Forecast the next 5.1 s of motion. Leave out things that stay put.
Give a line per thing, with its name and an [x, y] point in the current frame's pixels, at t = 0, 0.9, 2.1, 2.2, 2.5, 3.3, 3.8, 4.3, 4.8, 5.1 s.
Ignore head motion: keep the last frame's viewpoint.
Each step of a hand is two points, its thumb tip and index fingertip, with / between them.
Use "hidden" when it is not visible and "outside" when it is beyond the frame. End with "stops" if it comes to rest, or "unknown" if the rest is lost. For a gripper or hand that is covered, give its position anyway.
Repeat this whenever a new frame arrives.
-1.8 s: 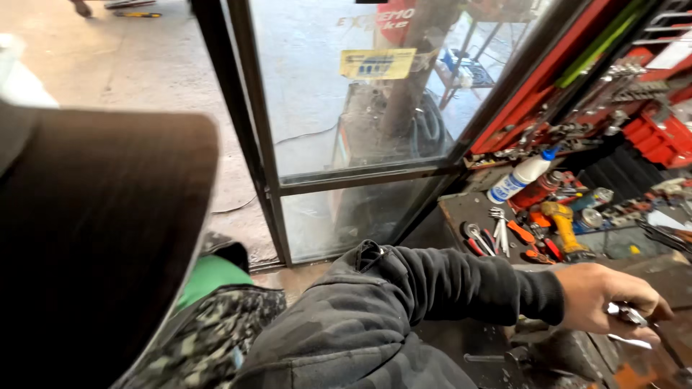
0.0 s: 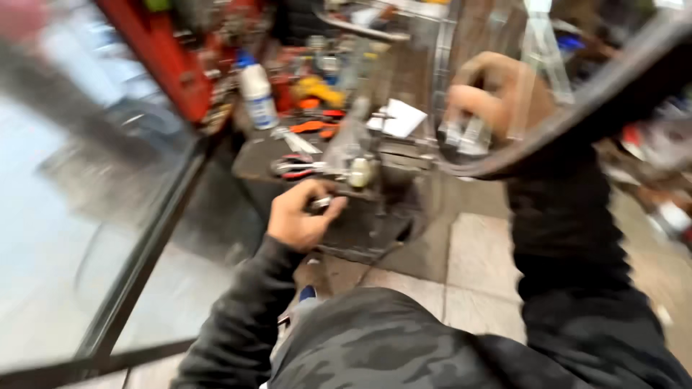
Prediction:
black spoked bicycle wheel: [530, 65] [647, 24] outside outside outside outside outside outside outside outside
round silver spoke wrench: [321, 202] [400, 176] hidden hidden hidden hidden hidden hidden hidden outside
left hand: [348, 204]/[331, 200] [420, 182]/[408, 176] unknown
right hand: [460, 94]/[464, 92] [577, 138]/[574, 138] unknown

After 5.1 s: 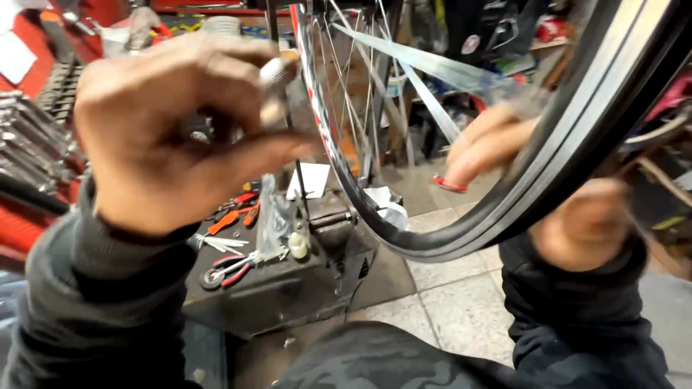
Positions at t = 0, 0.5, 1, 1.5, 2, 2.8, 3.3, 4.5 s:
black spoked bicycle wheel: [454, 86] [387, 101] [403, 101] [423, 102] [389, 91] [480, 65] [443, 9] outside
round silver spoke wrench: [275, 89] [185, 203] [188, 217] [194, 240] [182, 284] [266, 226] [343, 179] outside
left hand: [305, 152]/[267, 124] [206, 220]/[191, 199] [206, 232]/[195, 220] [209, 252]/[198, 242] [203, 295]/[192, 281] [274, 241]/[273, 225] [346, 202]/[345, 178] outside
right hand: [579, 194]/[473, 170] [343, 163]/[329, 168] [387, 195]/[363, 189] [363, 190]/[351, 193] [351, 155]/[336, 170] [403, 155]/[405, 143] [503, 149]/[475, 160] [626, 81]/outside

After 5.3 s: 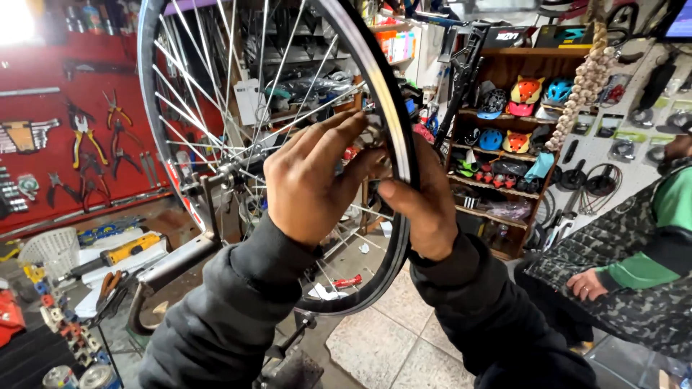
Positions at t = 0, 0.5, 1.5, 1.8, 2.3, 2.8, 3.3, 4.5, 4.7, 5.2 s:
black spoked bicycle wheel: [276, 140] [274, 146] [307, 211] [293, 233] [229, 269] [242, 272] [108, 331] [169, 320] [167, 321] [206, 303]
round silver spoke wrench: [371, 137] [348, 173] [178, 313] [113, 384] outside outside hidden hidden hidden hidden
left hand: [374, 153]/[363, 112] [353, 187]/[341, 140] [200, 323]/[166, 297] outside/[95, 373] outside outside outside outside outside outside
right hand: [387, 186]/[385, 134] [424, 219]/[371, 158] [425, 242]/[353, 228] [360, 272]/[319, 300] [286, 339]/[276, 343] [324, 328]/[311, 335] [242, 324]/[226, 318] [331, 361]/[316, 338] [333, 386]/[317, 351] [344, 338]/[321, 316]

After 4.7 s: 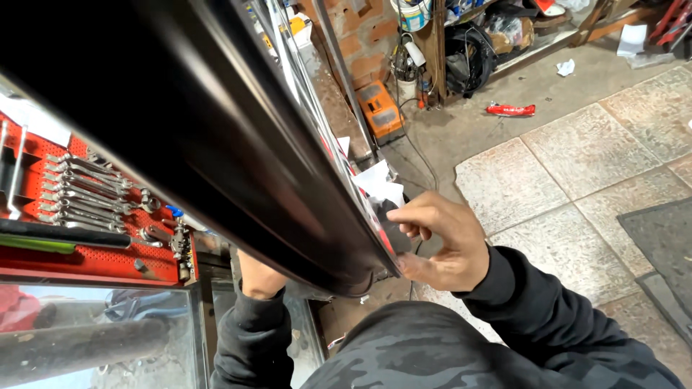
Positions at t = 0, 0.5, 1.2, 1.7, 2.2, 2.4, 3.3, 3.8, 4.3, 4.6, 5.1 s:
black spoked bicycle wheel: [232, 130] [242, 131] [232, 134] [221, 136] [216, 142] [237, 142] [254, 140] [267, 145] [247, 137] [231, 156] [340, 128]
round silver spoke wrench: hidden hidden hidden hidden hidden hidden hidden [279, 254] [270, 265] [265, 265] [258, 272]
left hand: [290, 233]/[282, 213] [310, 238]/[307, 232] [304, 242]/[291, 219] [293, 245]/[282, 218] [300, 238]/[294, 219] [303, 241]/[296, 228] [299, 245]/[292, 245] [295, 249]/[277, 257] [290, 257]/[272, 268] [285, 257]/[266, 271] [279, 259]/[253, 278]
right hand: [398, 260]/[395, 216] [418, 234]/[397, 193] [367, 192]/[354, 200] [360, 164]/[348, 135] [369, 205]/[343, 155] [371, 204]/[346, 152] [352, 171]/[320, 154] [363, 178]/[348, 192] [327, 137]/[318, 138] [342, 142]/[301, 108] [338, 180]/[338, 169]

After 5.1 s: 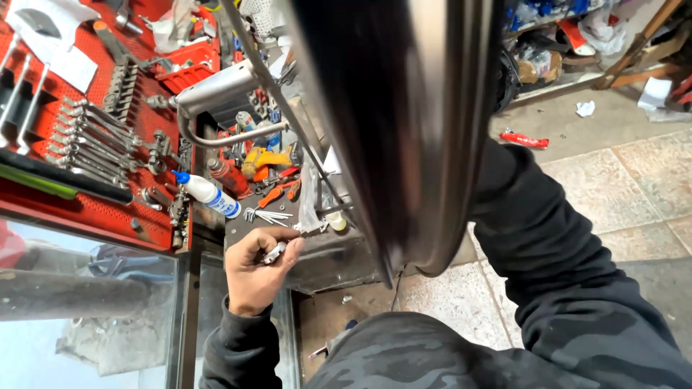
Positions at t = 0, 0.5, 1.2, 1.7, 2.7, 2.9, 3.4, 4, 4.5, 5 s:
black spoked bicycle wheel: [395, 119] [374, 119] [393, 119] [393, 119] [465, 98] [483, 87] [465, 80] [397, 81] outside outside
round silver spoke wrench: [275, 253] [271, 257] [277, 257] [275, 256] [273, 260] [280, 257] [279, 249] [256, 260] [362, 133] outside
left hand: [297, 244]/[270, 258] [295, 247]/[267, 262] [301, 248]/[272, 262] [300, 247]/[272, 261] [294, 250]/[269, 265] [302, 249]/[274, 262] [302, 244]/[280, 254] [280, 250]/[257, 263] [357, 157]/[351, 144] unknown
right hand: [384, 169]/[384, 159] [404, 153]/[420, 147] [426, 171]/[406, 144] [440, 167]/[421, 156] [423, 114]/[409, 106] [405, 123]/[396, 125] [428, 141]/[410, 144] [399, 148]/[394, 157] [617, 142]/[489, 136] [506, 75]/outside

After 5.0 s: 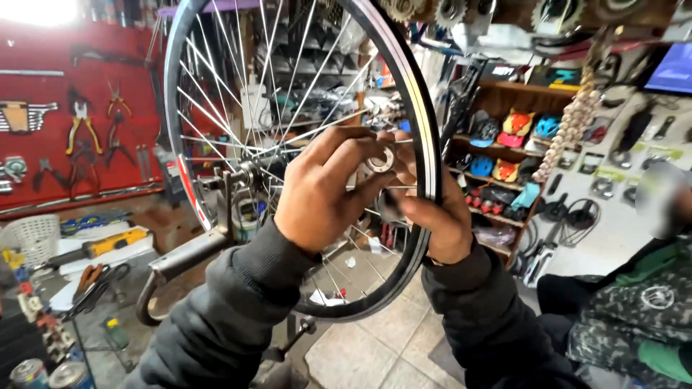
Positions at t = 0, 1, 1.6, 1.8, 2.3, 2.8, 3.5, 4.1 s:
round silver spoke wrench: [379, 159] [397, 135] [395, 138] [389, 138] [399, 135] [389, 138] [394, 170] [406, 165]
left hand: [389, 177]/[386, 145] [391, 156]/[392, 131] [386, 162]/[386, 121] [391, 160]/[389, 122] [398, 147]/[393, 112] [384, 149]/[394, 132] [402, 192]/[391, 156] [415, 190]/[405, 164]
right hand: [409, 206]/[405, 136] [414, 193]/[405, 143] [410, 200]/[400, 149] [407, 197]/[402, 150] [407, 198]/[411, 131] [410, 188]/[406, 127] [416, 206]/[406, 171] [417, 207]/[410, 164]

